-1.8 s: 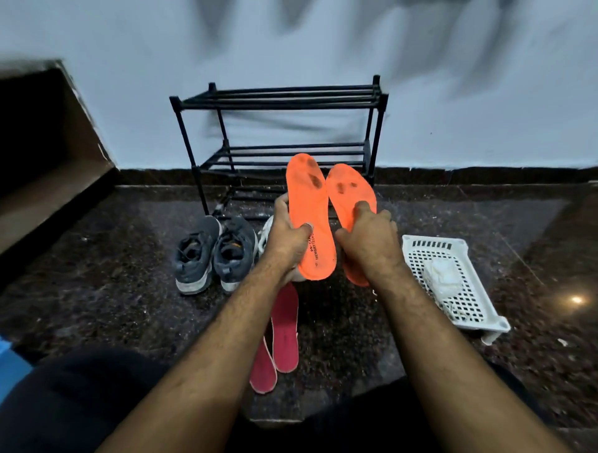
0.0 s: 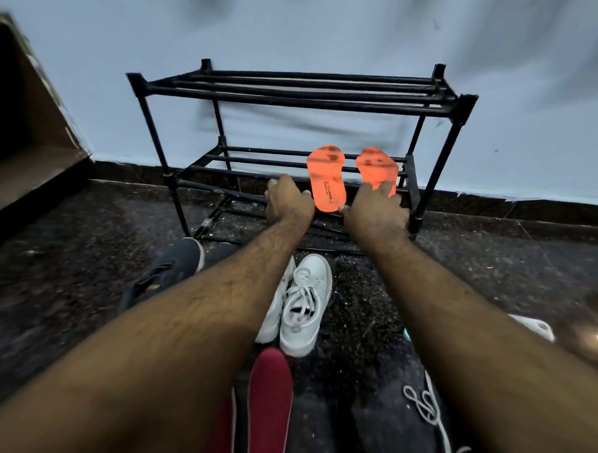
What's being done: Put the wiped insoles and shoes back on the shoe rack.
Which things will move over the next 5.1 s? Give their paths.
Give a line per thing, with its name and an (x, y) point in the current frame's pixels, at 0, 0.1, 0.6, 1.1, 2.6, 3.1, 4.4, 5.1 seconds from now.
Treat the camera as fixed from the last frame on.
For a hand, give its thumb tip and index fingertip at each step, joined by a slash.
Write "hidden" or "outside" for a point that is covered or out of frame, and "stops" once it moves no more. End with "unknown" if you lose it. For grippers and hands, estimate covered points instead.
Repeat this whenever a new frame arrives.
pink insole: (225, 425) (225, 425) (225, 425) (229, 411) (228, 272) (230, 165) (243, 170) (243, 170)
pink insole: (270, 403) (270, 403) (270, 403) (275, 396) (298, 274) (287, 154) (282, 173) (282, 173)
left hand: (305, 189)/(292, 184) (296, 198)/(282, 194) (230, 391)/(213, 373) outside/(183, 440) (232, 305)/(189, 282) (240, 173)/(206, 158) (239, 199)/(221, 193) (206, 343)/(184, 328)
right hand: (351, 207)/(366, 197) (339, 220)/(363, 206) (273, 365)/(301, 341) outside/(277, 432) (278, 327)/(320, 295) (276, 191)/(308, 157) (266, 207)/(289, 188) (265, 357)/(286, 324)

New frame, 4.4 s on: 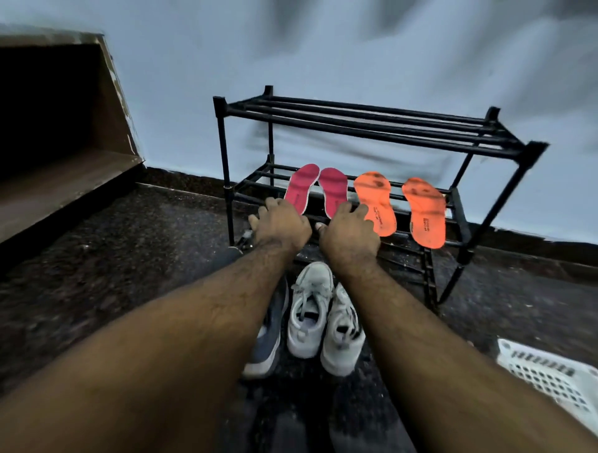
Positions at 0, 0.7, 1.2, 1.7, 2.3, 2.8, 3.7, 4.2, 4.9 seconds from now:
dark grey sneaker: (208, 301) (208, 301) (208, 301) (204, 298) (204, 226) (281, 35) (309, 86) (294, 86) (294, 86)
dark grey sneaker: (268, 336) (268, 336) (268, 336) (240, 316) (271, 285) (385, 64) (351, 82) (354, 90) (354, 90)
left hand: (299, 218)/(281, 210) (277, 354)/(252, 337) (195, 358)/(204, 322) (189, 342)/(204, 326) (180, 324)/(190, 309) (245, 78)/(268, 66) (299, 80)/(300, 58) (308, 102)/(318, 64) (311, 329)/(319, 306)
right hand: (325, 227)/(348, 212) (329, 375)/(349, 344) (239, 362)/(249, 339) (247, 353)/(236, 345) (252, 360)/(234, 342) (392, 143)/(381, 106) (356, 109)/(352, 71) (377, 115)/(384, 71) (354, 324)/(357, 297)

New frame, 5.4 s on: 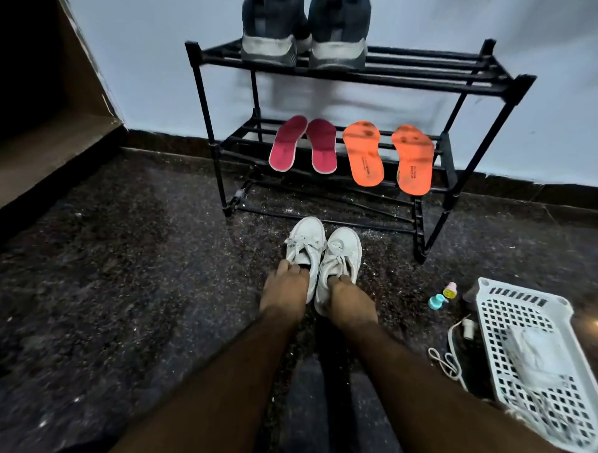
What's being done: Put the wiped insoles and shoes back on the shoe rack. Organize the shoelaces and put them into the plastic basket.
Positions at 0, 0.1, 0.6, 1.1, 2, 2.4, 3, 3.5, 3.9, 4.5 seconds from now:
white sneaker: (304, 254) (305, 254) (315, 250) (357, 129) (425, 35) (423, 53) (412, 47) (412, 47) (412, 47) hidden
white sneaker: (339, 264) (339, 263) (358, 256) (438, 140) (466, 47) (454, 51) (465, 50) (465, 50) (465, 50) hidden
left hand: (295, 283)/(303, 271) (298, 276)/(303, 268) (306, 285)/(310, 270) (379, 231)/(386, 205) outside/(447, 1) (418, 44)/(437, 6) (462, 119)/(484, 67) (420, 315)/(424, 271) (432, 355)/(437, 314) (440, 367)/(431, 336)
right hand: (323, 296)/(330, 286) (321, 298)/(328, 288) (346, 300)/(351, 293) (437, 224)/(429, 217) (509, 44)/(512, 11) (491, 60)/(499, 2) (497, 123)/(541, 71) (460, 321)/(491, 276) (465, 371)/(494, 328) (469, 375)/(488, 345)

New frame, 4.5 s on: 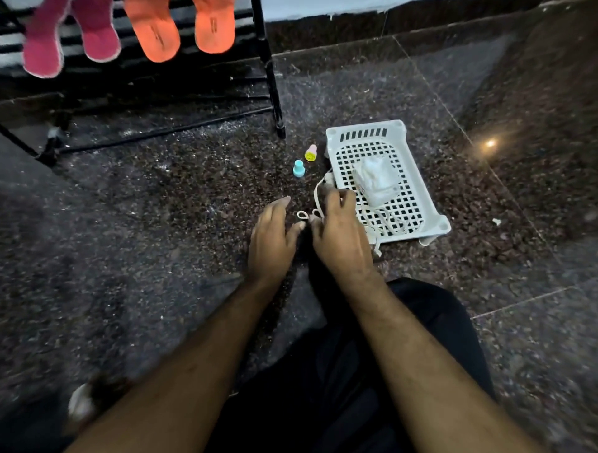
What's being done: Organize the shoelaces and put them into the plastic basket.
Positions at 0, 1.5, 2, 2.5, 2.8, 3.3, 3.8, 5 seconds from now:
white shoelace: (314, 207) (210, 237) (211, 239) (220, 248) (215, 243) (234, 267) (203, 228) (202, 223)
left hand: (298, 223)/(286, 200) (162, 240)/(166, 236) (186, 212)/(188, 208) (186, 214)/(193, 220) (171, 213)/(175, 211) (214, 220)/(226, 245) (150, 205)/(157, 228) (176, 202)/(194, 191)
right hand: (316, 217)/(326, 186) (231, 242)/(227, 252) (214, 229)/(199, 226) (217, 237)/(205, 212) (227, 232)/(218, 222) (226, 212)/(232, 219) (210, 232)/(212, 246) (196, 232)/(204, 256)

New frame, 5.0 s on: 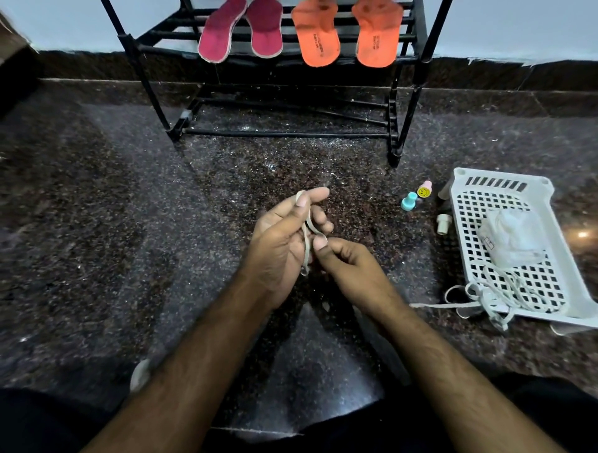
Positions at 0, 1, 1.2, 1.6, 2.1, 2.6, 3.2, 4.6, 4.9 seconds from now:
white shoelace: (307, 229) (281, 253) (318, 251) (298, 233) (312, 237) (325, 246) (308, 231) (499, 259) (555, 246)
left hand: (307, 200)/(328, 193) (258, 174)/(285, 180) (314, 201)/(319, 234) (284, 197)/(319, 204) (307, 197)/(326, 238) (318, 196)/(334, 240) (302, 189)/(314, 220) (504, 212)/(509, 235) (575, 202)/(562, 220)
right hand: (313, 236)/(308, 264) (303, 265)/(306, 284) (334, 235)/(333, 253) (296, 264)/(293, 288) (326, 227)/(319, 252) (345, 217)/(339, 249) (339, 225)/(338, 250) (494, 227)/(472, 237) (561, 225)/(536, 231)

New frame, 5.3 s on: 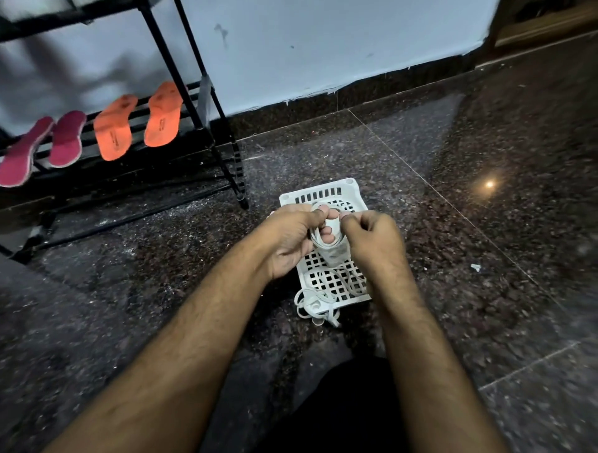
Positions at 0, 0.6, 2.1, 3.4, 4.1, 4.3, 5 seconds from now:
white shoelace: (326, 229) (369, 257) (359, 252) stops
white shoelace: (317, 307) (317, 307) (317, 307) (241, 295) (186, 283) (209, 290) (201, 306)
left hand: (327, 214)/(340, 219) (361, 259)/(363, 260) (354, 240)/(346, 250) (244, 290)/(250, 284) (176, 273)/(176, 258) (212, 279)/(207, 258) (202, 253)/(196, 284)
right hand: (345, 218)/(344, 235) (383, 239)/(385, 250) (366, 239)/(367, 231) (260, 266)/(251, 263) (200, 282)/(208, 283) (235, 267)/(254, 251) (208, 261)/(220, 285)

